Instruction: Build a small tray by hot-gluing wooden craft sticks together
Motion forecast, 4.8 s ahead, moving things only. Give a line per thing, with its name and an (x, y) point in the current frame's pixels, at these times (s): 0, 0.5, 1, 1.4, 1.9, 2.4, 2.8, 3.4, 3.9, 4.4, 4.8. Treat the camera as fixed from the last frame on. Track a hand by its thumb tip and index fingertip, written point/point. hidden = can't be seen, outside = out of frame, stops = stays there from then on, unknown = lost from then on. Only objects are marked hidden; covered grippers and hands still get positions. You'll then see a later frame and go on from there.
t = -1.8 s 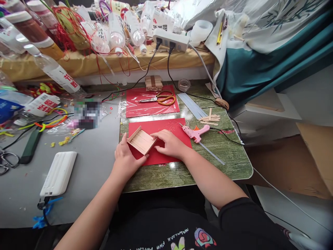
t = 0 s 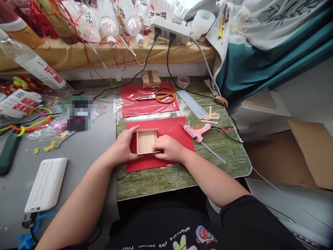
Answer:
single wooden craft stick: (210, 112) (210, 112) (210, 112) (208, 110) (207, 106) (151, 148) (142, 153) (145, 151) (144, 134) (139, 133) (139, 134)
left hand: (141, 155)/(138, 126) (141, 157)/(138, 126) (141, 156)/(138, 127) (140, 158)/(140, 129) (141, 159)/(140, 131) (143, 156)/(136, 126) (134, 155)/(133, 154) (134, 154)/(134, 154) (135, 142)/(133, 143) (132, 141)/(129, 143) (132, 143)/(129, 145)
right hand: (155, 154)/(155, 154) (176, 130)/(175, 129) (220, 114)/(220, 114) (208, 113)/(212, 116) (205, 111)/(208, 112) (160, 149)/(155, 149) (147, 153)/(147, 154) (157, 151)/(156, 152) (165, 142)/(157, 142) (144, 157)/(148, 158) (145, 157)/(148, 159)

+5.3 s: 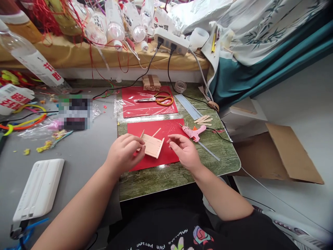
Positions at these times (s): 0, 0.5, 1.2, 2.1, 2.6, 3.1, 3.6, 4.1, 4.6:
small wooden craft-stick tray: (151, 146) (154, 146) (150, 148) (159, 147) (159, 147) (159, 147) (156, 149) (151, 151) (151, 151)
single wooden craft stick: (154, 135) (175, 144) (174, 147) (167, 146) (168, 145) (161, 143) (164, 146) stops
left hand: (141, 147)/(139, 149) (151, 157)/(154, 154) (154, 157)/(153, 161) (173, 159)/(171, 132) (170, 157)/(168, 129) (159, 152)/(161, 129) (163, 153)/(165, 134) (162, 153)/(165, 134) (159, 156)/(166, 136)
right hand: (171, 144)/(169, 138) (175, 138)/(172, 134) (173, 139)/(168, 134) (168, 135)/(166, 133) (166, 133)/(164, 129) (169, 138)/(167, 132) (166, 151)/(164, 144) (173, 150)/(169, 141) (202, 135)/(193, 129)

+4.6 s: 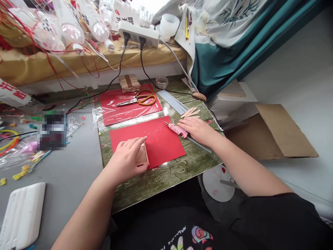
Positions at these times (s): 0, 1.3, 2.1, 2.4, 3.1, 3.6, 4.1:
single wooden craft stick: (146, 152) (132, 156) stops
pink hot glue gun: (180, 131) (162, 143) stops
left hand: (144, 161)/(148, 139) (134, 164)/(135, 141) stops
right hand: (188, 130)/(178, 125) (154, 149)/(151, 142) stops

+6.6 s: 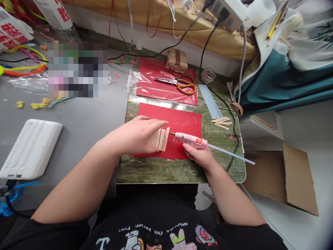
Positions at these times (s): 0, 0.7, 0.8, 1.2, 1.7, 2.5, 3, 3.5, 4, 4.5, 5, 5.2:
right hand: (182, 144)/(178, 136) (182, 146)/(177, 138) (182, 146)/(177, 138) (182, 148)/(177, 141) (182, 147)/(177, 139) (182, 148)/(177, 140) (182, 149)/(177, 142) (182, 150)/(176, 142) stops

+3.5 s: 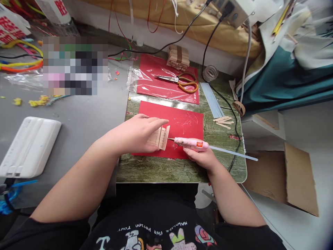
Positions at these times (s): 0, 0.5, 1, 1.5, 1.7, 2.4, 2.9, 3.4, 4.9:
right hand: (183, 149)/(177, 141) (183, 151)/(178, 143) (184, 151)/(178, 143) (183, 150)/(177, 142) (183, 151)/(177, 143) (182, 155)/(176, 148) (183, 151)/(178, 143) (183, 152)/(177, 144) (183, 155)/(177, 148)

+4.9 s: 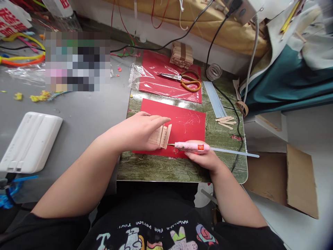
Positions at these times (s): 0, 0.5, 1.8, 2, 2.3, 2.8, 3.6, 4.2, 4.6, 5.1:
single wooden craft stick: (161, 135) (162, 136) (161, 136) (161, 136) (162, 135) (168, 136) (170, 136) (174, 135) stops
pink hot glue gun: (194, 147) (194, 145) (194, 149) (194, 148) (197, 144) (209, 132) (204, 133) stops
left hand: (158, 143)/(171, 121) (157, 143)/(171, 122) (157, 143)/(171, 121) (157, 143)/(171, 122) (158, 143)/(171, 121) (164, 145)/(177, 121) (164, 146)/(176, 122) (168, 147)/(180, 121) (168, 146)/(181, 120) (169, 147)/(179, 125)
right hand: (184, 154)/(178, 147) (185, 153)/(179, 145) (183, 157)/(178, 151) (184, 155)/(179, 149) (186, 150)/(181, 141) (202, 133)/(200, 132) (205, 135)/(207, 140) (177, 150)/(179, 131) (172, 153)/(178, 123) (173, 152)/(177, 125)

